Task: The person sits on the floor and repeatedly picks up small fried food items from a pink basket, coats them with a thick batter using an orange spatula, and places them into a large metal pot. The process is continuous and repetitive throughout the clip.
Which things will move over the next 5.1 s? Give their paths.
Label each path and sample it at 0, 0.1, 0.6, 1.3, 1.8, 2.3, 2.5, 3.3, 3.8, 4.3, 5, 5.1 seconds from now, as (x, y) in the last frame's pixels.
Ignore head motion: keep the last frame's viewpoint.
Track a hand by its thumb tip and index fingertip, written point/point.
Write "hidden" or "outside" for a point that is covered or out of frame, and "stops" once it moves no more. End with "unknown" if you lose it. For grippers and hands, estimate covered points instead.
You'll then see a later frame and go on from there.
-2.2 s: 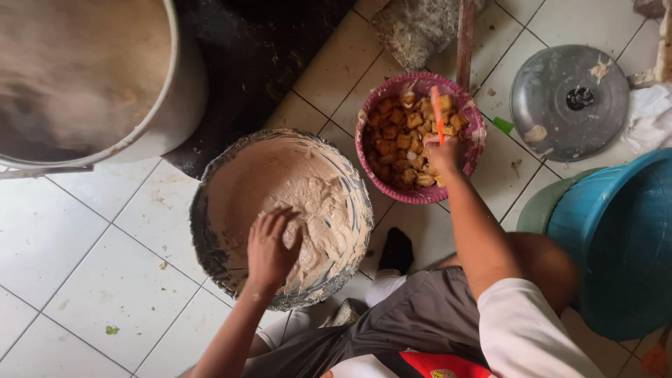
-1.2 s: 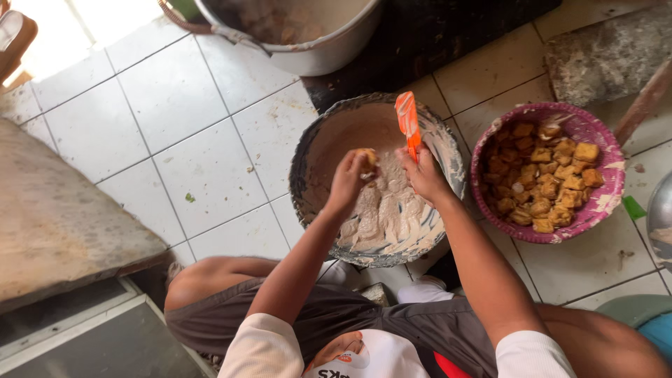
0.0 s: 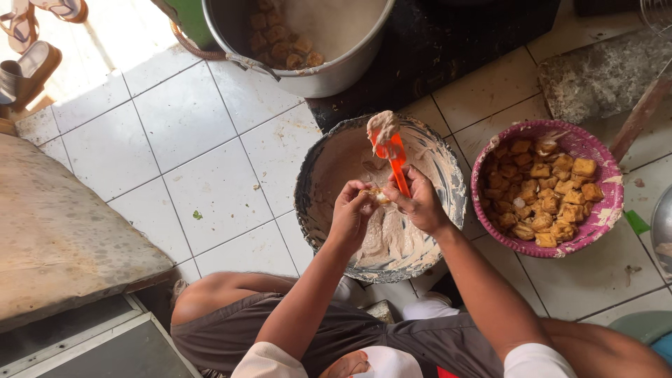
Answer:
orange spatula: (393, 155) (391, 157) (394, 165) (409, 169) (403, 166) (466, 152) (556, 135) (563, 158) (463, 144) (444, 148) (400, 167) (405, 171)
fried tofu piece: (378, 195) (382, 196) (367, 161) (350, 157) (359, 159) (300, 65) hidden hidden hidden hidden hidden hidden
fried tofu piece: hidden hidden hidden hidden hidden hidden hidden (518, 164) (401, 174) (405, 182) (385, 171) (375, 159)
left hand: (370, 191)/(364, 186) (376, 197)/(383, 188) (365, 163)/(367, 157) (363, 166)/(357, 151) (358, 169)/(356, 150) (302, 61)/(292, 45) (327, 62)/(312, 32) (433, 223)/(434, 214) (400, 178)/(400, 173) (389, 181)/(398, 178) (383, 171)/(387, 151) (368, 167)/(373, 149)
right hand: (387, 191)/(391, 181) (391, 192)/(394, 181) (413, 184)/(399, 187) (433, 182)/(434, 168) (425, 185)/(416, 178) (475, 165)/(448, 172) (548, 158)/(534, 156) (523, 167)/(529, 168) (414, 179)/(421, 170) (417, 184)/(415, 180) (413, 186)/(407, 167) (423, 188)/(420, 171)

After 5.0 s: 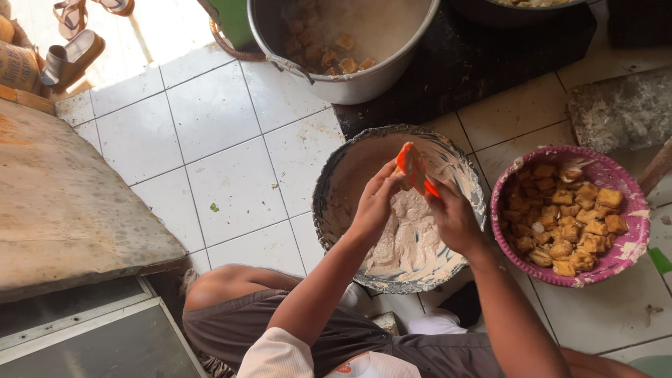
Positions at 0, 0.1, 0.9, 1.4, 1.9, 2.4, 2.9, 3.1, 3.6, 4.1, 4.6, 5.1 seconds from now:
orange spatula: (417, 173) (422, 178) (434, 167) (449, 174) (430, 172) (630, 193) (545, 198) (535, 190) (472, 170) (417, 204) (388, 184) (439, 166)
fried tofu piece: (402, 176) (393, 164) (393, 171) (391, 163) (385, 152) hidden hidden hidden hidden hidden hidden hidden
fried tofu piece: hidden hidden hidden hidden hidden hidden hidden hidden (444, 191) (358, 190) (355, 194) (405, 197)
left hand: (399, 176)/(405, 157) (386, 171)/(392, 154) (393, 188)/(395, 156) (401, 170)/(395, 154) (392, 160)/(389, 144) (382, 86)/(369, 52) (414, 242)/(422, 222) (424, 251)/(433, 233) (436, 196)/(450, 193) (352, 189)/(366, 180) (356, 194)/(357, 187) (396, 191)/(399, 199)
right hand: (428, 193)/(423, 174) (438, 196)/(437, 180) (443, 190)/(452, 161) (456, 196)/(466, 164) (440, 197)/(441, 173) (579, 186)/(572, 182) (525, 215)/(529, 212) (514, 203)/(525, 207) (449, 197)/(452, 192) (420, 214)/(416, 214) (397, 197)/(391, 198) (427, 193)/(431, 188)

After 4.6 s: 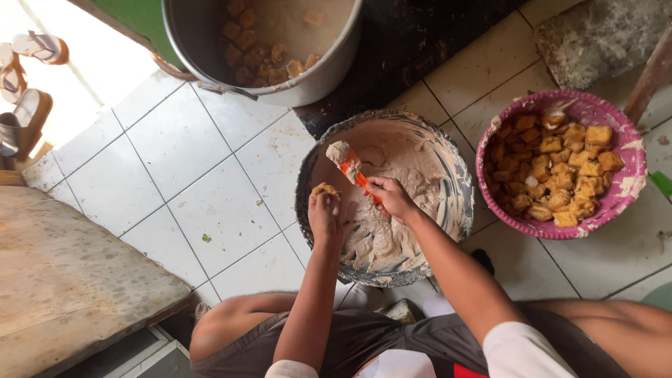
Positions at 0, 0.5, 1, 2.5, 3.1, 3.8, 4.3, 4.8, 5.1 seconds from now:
orange spatula: (355, 173) (394, 148) (372, 166) (396, 168) (603, 136) (546, 140) (522, 127) (396, 172) (365, 198)
fried tofu piece: (324, 193) (369, 188) (351, 164) (327, 134) hidden hidden hidden hidden hidden
left hand: (325, 192)/(324, 186) (358, 185)/(364, 192) (356, 178)/(351, 173) (338, 143)/(326, 123) (366, 170)/(362, 144) (417, 231)/(417, 219) (421, 232)/(422, 220) (381, 186)/(395, 186) (274, 211)/(275, 207)
right hand: (367, 184)/(362, 187) (389, 179)/(393, 171) (395, 186)/(388, 185) (414, 180)/(398, 195) (558, 142)/(560, 149) (516, 165)/(517, 164) (512, 147)/(519, 146) (391, 207)/(390, 199) (382, 214)/(376, 202)

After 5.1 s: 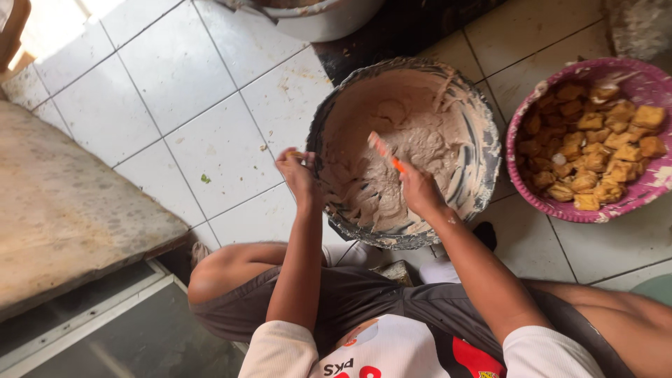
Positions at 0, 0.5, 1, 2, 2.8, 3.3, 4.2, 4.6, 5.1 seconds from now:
orange spatula: (388, 155) (338, 200) (415, 145) (445, 139) (434, 158) (443, 152) (566, 114) (588, 99) (393, 198)
fried tofu piece: hidden (287, 159) (388, 175) (416, 139) (392, 126) (361, 79) hidden hidden hidden
fried tofu piece: hidden hidden hidden hidden hidden hidden hidden (539, 110) (340, 156)
left hand: (290, 155)/(291, 151) (282, 159)/(273, 151) (385, 176)/(386, 154) (406, 153)/(402, 135) (386, 138)/(397, 114) (367, 89)/(355, 67) (441, 207)/(446, 192) (474, 172)/(470, 147) (339, 153)/(348, 141)
right hand: (404, 175)/(399, 161) (347, 210)/(339, 198) (398, 182)/(407, 169) (462, 158)/(457, 145) (459, 183)/(460, 165) (464, 163)/(436, 174) (539, 143)/(551, 140) (542, 119)/(547, 125) (417, 201)/(411, 194)

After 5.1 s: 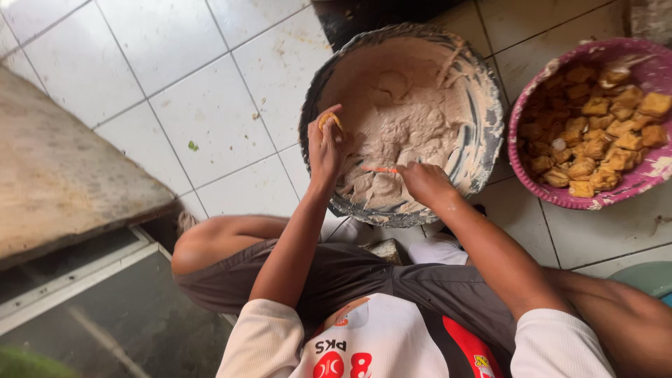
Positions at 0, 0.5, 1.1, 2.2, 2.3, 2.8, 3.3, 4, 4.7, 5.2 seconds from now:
orange spatula: (383, 170) (392, 206) (421, 141) (428, 133) (438, 128) (448, 130) (654, 95) (563, 98) (538, 113) (520, 84)
fried tofu piece: (330, 122) (322, 112) (369, 121) (391, 107) (391, 120) outside hidden hidden hidden hidden
left hand: (328, 118)/(338, 107) (321, 112)/(320, 110) (377, 116)/(380, 118) (378, 114)/(392, 91) (396, 125)/(400, 103) outside (414, 140)/(419, 109) (442, 179)/(446, 163) (442, 187)/(447, 175) (477, 159)/(473, 119)
right hand: (407, 174)/(401, 167) (397, 206)/(395, 214) (439, 147)/(416, 162) (456, 158)/(458, 144) (462, 157)/(455, 149) (467, 145)/(439, 153) (606, 99)/(616, 111) (526, 131)/(544, 132) (526, 140)/(533, 134) (484, 129)/(505, 118)

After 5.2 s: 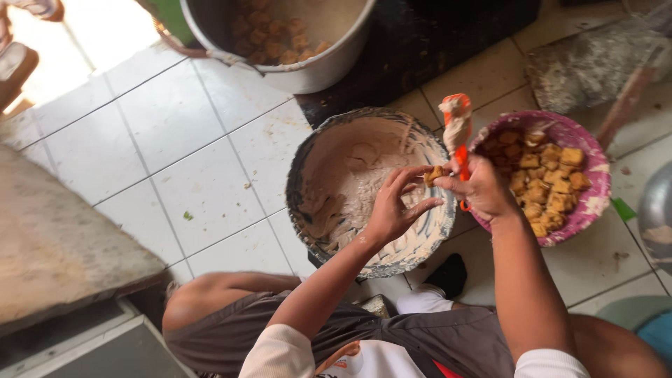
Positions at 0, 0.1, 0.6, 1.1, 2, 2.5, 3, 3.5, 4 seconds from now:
orange spatula: (460, 145) (439, 149) (416, 156) (387, 164) (416, 156) (395, 155) (415, 161) (560, 155) (506, 157)
fried tofu piece: (434, 175) (419, 177) (389, 191) (377, 168) (356, 145) (374, 143) (282, 59) hidden hidden
left hand: (435, 204)/(427, 173) (419, 188)/(413, 170) (370, 190)/(384, 183) (383, 178)/(379, 156) (360, 154)/(355, 134) (379, 156)/(374, 129) (296, 49)/(256, 27) (399, 191)/(394, 179) (417, 221)/(415, 208)
right hand: (439, 181)/(455, 171) (420, 187)/(434, 175) (401, 188)/(402, 184) (406, 183)/(392, 187) (428, 172)/(425, 170) (416, 176)/(398, 184) (425, 166)/(402, 177) (525, 174)/(526, 173) (484, 181)/(488, 175)

